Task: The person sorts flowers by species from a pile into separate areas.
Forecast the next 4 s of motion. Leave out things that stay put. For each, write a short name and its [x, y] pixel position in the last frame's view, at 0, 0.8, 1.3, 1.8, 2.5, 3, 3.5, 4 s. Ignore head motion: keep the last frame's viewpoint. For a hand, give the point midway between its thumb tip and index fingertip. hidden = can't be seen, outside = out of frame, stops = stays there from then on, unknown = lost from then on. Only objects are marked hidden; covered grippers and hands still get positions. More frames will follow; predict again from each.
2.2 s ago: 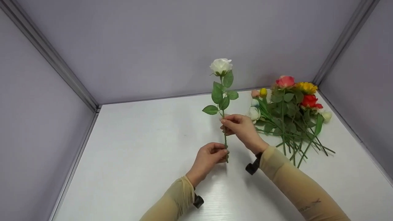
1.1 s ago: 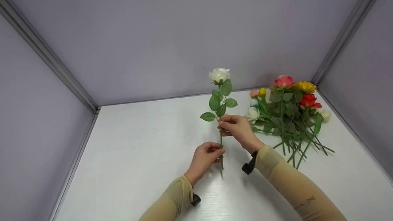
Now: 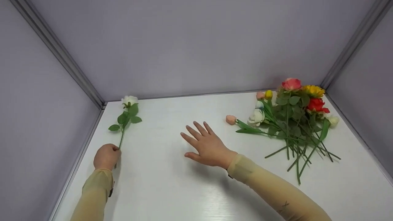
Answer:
peach-pink tulip: [262, 133] [262, 133] [262, 133] [262, 133] [260, 133] [240, 125] [211, 123] [210, 122]
left hand: [120, 150] [130, 137] [205, 146] [243, 160] [247, 161] [233, 140] [214, 125] [213, 126]
right hand: [184, 143] [205, 138] [248, 129] [287, 136] [293, 139] [262, 139] [221, 149] [217, 154]

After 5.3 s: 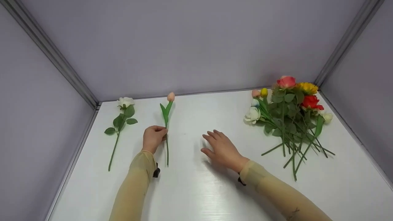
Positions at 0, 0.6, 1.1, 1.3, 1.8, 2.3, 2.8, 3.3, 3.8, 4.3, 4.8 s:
coral-pink rose with leafy stem: [283, 114] [283, 114] [283, 114] [283, 114] [283, 114] [283, 114] [283, 115] [282, 110] [246, 108] [227, 116] [226, 117]
left hand: [168, 129] [163, 130] [165, 125] [173, 121] [220, 137] [254, 168] unknown
right hand: [203, 142] [202, 143] [207, 142] [219, 136] [266, 120] [284, 120] [282, 120] [280, 116] [244, 113] [225, 122] [225, 124]

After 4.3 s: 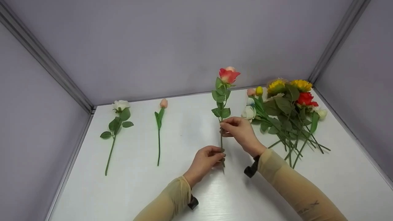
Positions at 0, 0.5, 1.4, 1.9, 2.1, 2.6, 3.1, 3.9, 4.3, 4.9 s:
coral-pink rose with leafy stem: [222, 116] [221, 117] [203, 120] [122, 128] [115, 130] [119, 129] stops
left hand: [225, 151] [224, 152] [201, 149] [120, 149] [112, 152] [112, 150] [151, 132] [243, 160] [261, 166] [258, 166]
right hand: [221, 122] [220, 124] [209, 126] [179, 137] [168, 140] unknown

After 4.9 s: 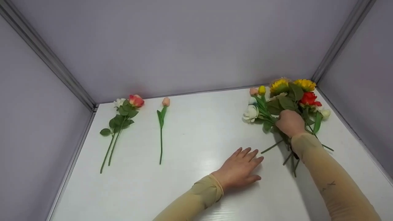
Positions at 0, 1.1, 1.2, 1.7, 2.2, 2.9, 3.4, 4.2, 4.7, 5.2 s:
white and blue tulip: [272, 120] [234, 120] [233, 120] [232, 122] [230, 122] [206, 122] [163, 128] stops
left hand: [261, 166] [233, 152] [232, 152] [230, 154] [227, 152] [200, 147] [159, 146] [162, 138] [211, 141] [254, 161]
right hand: [280, 122] [233, 122] [232, 123] [231, 120] [228, 121] [213, 126] [191, 132] [201, 133] [252, 113] [293, 108]

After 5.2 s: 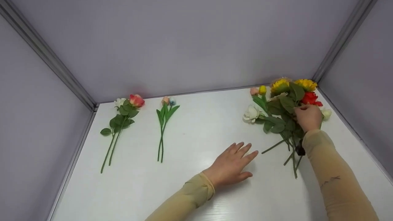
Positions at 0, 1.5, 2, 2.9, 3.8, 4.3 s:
yellow sunflower: [298, 107] [250, 109] [226, 119] [224, 121] [216, 114] [218, 114]
left hand: [254, 161] [236, 147] [224, 151] [223, 152] [218, 135] [219, 135]
right hand: [294, 108] [247, 113] [224, 124] [223, 123] [229, 120] unknown

